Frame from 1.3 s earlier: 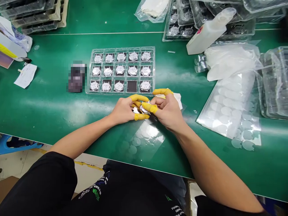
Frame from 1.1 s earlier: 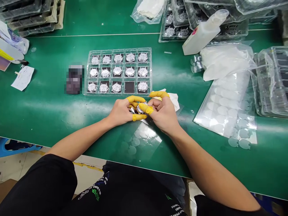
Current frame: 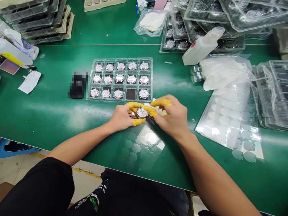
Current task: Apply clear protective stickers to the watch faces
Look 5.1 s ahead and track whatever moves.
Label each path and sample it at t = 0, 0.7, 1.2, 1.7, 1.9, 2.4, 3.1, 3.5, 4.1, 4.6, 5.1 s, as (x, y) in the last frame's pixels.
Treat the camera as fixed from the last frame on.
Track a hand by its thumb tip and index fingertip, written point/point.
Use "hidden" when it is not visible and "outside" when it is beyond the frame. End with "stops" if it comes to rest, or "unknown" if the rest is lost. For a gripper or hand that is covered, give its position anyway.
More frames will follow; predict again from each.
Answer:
silver watch case: (142, 113) (141, 115) (144, 115) (146, 121) (146, 119) (142, 113) stops
crumpled white wiping cloth: (151, 109) (149, 115) (163, 106) (163, 102) stops
left hand: (144, 123)/(143, 108) (144, 123)/(144, 108) (146, 124)/(146, 109) (145, 126)/(149, 117) (146, 128)/(150, 115) (146, 123)/(145, 107) (145, 124)/(145, 109) stops
right hand: (150, 110)/(150, 110) (148, 111)/(147, 111) (158, 108)/(158, 101) (155, 116)/(154, 115) (158, 111)/(157, 117) unknown

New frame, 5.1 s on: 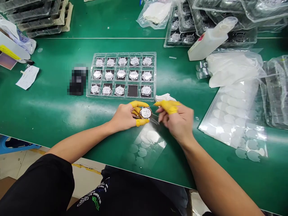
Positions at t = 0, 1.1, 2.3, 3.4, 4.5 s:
silver watch case: (145, 112) (145, 111) (144, 110) (143, 109) (157, 94)
small yellow and white scraper card: hidden (160, 109) (155, 112) (156, 111) (176, 109)
left hand: (147, 123)/(148, 107) (147, 121)/(147, 106) (147, 121)/(146, 105) (146, 120)/(145, 104) (150, 120)/(147, 100)
right hand: (160, 102)/(160, 112) (168, 111)/(161, 104) (162, 116)/(154, 116) (154, 113)/(156, 118) (154, 94)/(157, 89)

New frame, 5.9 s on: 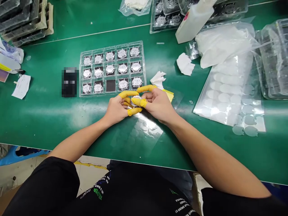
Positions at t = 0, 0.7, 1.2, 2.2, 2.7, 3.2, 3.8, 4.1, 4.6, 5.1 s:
white wiping cloth: (158, 80) (134, 101) (138, 104) (133, 106) (157, 82) stops
right hand: (131, 103)/(136, 92) (138, 99)/(138, 97) (137, 99)/(139, 98) (136, 100)/(139, 99) (149, 101)/(147, 95) (148, 104)/(148, 100) (149, 99)/(151, 99) (136, 105)/(142, 103) (137, 104)/(142, 103) (135, 103)/(141, 103)

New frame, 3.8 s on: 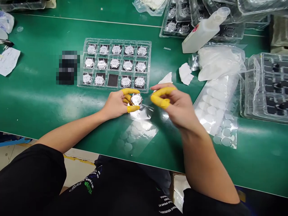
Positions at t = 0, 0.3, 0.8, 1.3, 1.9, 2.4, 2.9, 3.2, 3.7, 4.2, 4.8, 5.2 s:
silver watch case: (136, 100) (137, 102) (137, 103) (137, 103) (138, 102) (137, 102) (137, 103) (137, 101) (136, 101) (136, 99) (137, 100) (157, 85)
small yellow and white scraper card: hidden hidden hidden hidden (163, 101) (146, 105) (146, 102) (147, 101) (148, 101) (146, 101) (154, 109) (156, 106)
right hand: (151, 100)/(152, 100) (137, 104)/(141, 103) (138, 103)/(141, 102) (136, 101)/(141, 102) (164, 103)/(171, 101) (145, 109)/(148, 110) (140, 105)/(144, 103) (151, 101)/(144, 101) (145, 104)/(149, 107) (149, 102)/(144, 102) (151, 102)/(151, 99) (146, 87)/(152, 84)

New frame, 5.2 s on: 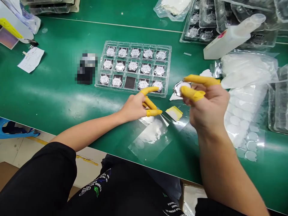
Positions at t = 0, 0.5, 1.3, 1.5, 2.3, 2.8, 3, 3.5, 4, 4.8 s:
silver watch case: (181, 89) (130, 83) stops
silver watch case: (117, 82) (117, 82) (156, 108) (156, 107) (153, 103) (153, 104) (154, 103) (155, 103) (156, 104) (159, 107)
white wiping cloth: (175, 96) (175, 96) (175, 96) (175, 96) (165, 96) (163, 104) (168, 104) (169, 101) (172, 103) (189, 97)
left hand: (160, 114)/(161, 93) (161, 120)/(160, 112) (160, 118)/(162, 100) (158, 116)/(159, 101) (156, 113)/(157, 98) (155, 114)/(158, 99) (154, 113)/(157, 98) (154, 113)/(158, 98) (155, 115)/(159, 100) (158, 116)/(163, 101)
right hand: (169, 91)/(174, 87) (122, 77)/(129, 75) (153, 105)/(161, 90) (152, 105)/(158, 92) (166, 105)/(156, 105) (158, 104)/(157, 104) (157, 102)/(157, 102) (156, 102)/(157, 103) (155, 102)/(155, 103) (167, 107)/(166, 105)

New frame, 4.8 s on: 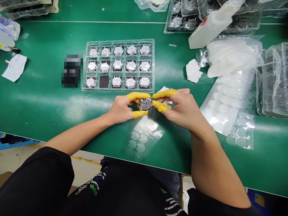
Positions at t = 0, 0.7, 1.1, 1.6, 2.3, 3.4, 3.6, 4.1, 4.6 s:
white wiping cloth: (166, 95) (166, 95) (166, 95) (166, 95) (166, 95) (166, 95) (164, 96) (178, 85) (178, 85)
small yellow and white scraper card: (160, 105) (160, 105) (160, 105) (160, 105) (160, 105) (160, 105) (160, 105) (162, 104) (142, 104)
right hand: (154, 103)/(153, 102) (163, 91)/(163, 94) (146, 99)/(146, 101) (147, 100)/(147, 102) (170, 85)/(167, 87) (157, 91)/(159, 100) (167, 94)/(172, 94) (167, 104)/(167, 103) (147, 104)/(144, 106)

